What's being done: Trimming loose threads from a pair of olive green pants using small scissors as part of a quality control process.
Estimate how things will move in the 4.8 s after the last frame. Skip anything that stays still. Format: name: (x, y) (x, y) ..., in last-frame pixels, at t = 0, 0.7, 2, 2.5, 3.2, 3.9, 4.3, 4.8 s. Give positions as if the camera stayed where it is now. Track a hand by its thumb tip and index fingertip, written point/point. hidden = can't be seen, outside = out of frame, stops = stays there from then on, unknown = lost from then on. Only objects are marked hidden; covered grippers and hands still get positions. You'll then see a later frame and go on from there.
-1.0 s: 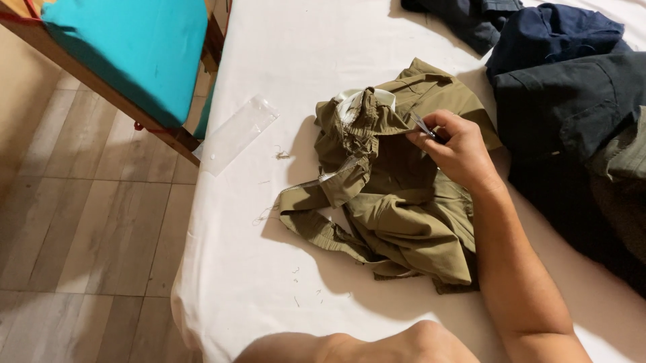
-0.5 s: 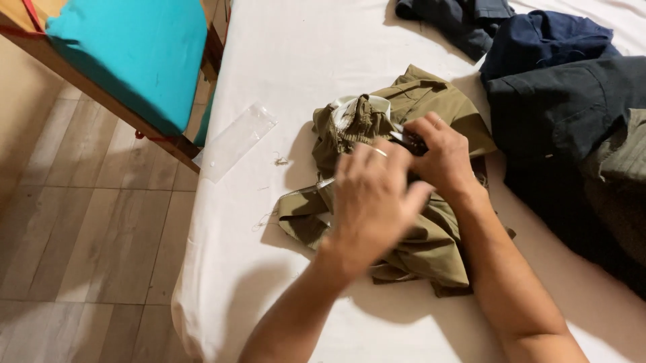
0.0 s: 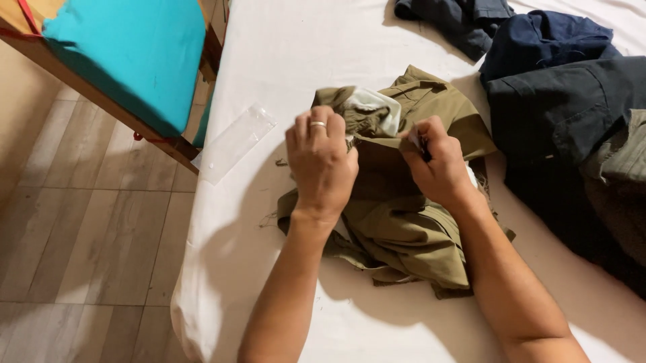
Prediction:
olive green pants: (394, 182) (398, 180) (436, 135) (437, 199) (444, 196) (445, 188) stops
small black scissors: (421, 144) hidden hidden hidden (449, 226) (433, 191) (411, 193) (408, 190)
clear plastic bag: (234, 144) (234, 144) (234, 144) (234, 144) (234, 144) (237, 140) (258, 119) (316, 78)
left hand: (344, 143)/(340, 134) (340, 150)/(316, 155) (350, 137)/(352, 117) (369, 209)/(369, 198) (345, 186)/(325, 166) (230, 151)/(227, 137) (255, 107)/(254, 107) (283, 86)/(257, 58)
right hand: (403, 145)/(412, 141) (395, 232)/(404, 221) (621, 42)/(627, 53) (509, 158)/(521, 127) (425, 236)/(446, 232) (424, 197)/(405, 199) (403, 194)/(397, 207) (410, 184)/(406, 194)

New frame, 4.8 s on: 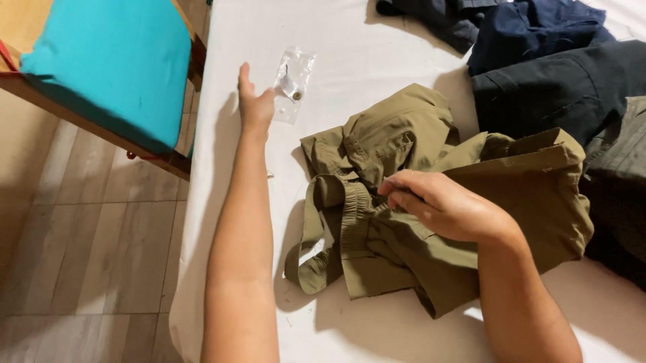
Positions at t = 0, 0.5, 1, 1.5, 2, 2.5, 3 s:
small black scissors: (392, 197) (389, 193) (409, 214) (401, 224) (401, 234) stops
left hand: (271, 92)/(244, 66) (357, 213)/(339, 201) (354, 199)/(345, 197) (367, 201)/(360, 193) (361, 201)/(355, 199) (362, 203)/(354, 201) (357, 208)/(355, 193)
right hand: (393, 192)/(390, 201) (388, 166)/(369, 195) (409, 190)/(394, 220) (393, 207)/(388, 227) (387, 215)/(384, 232) (387, 215)/(383, 230) (381, 213)/(382, 234)

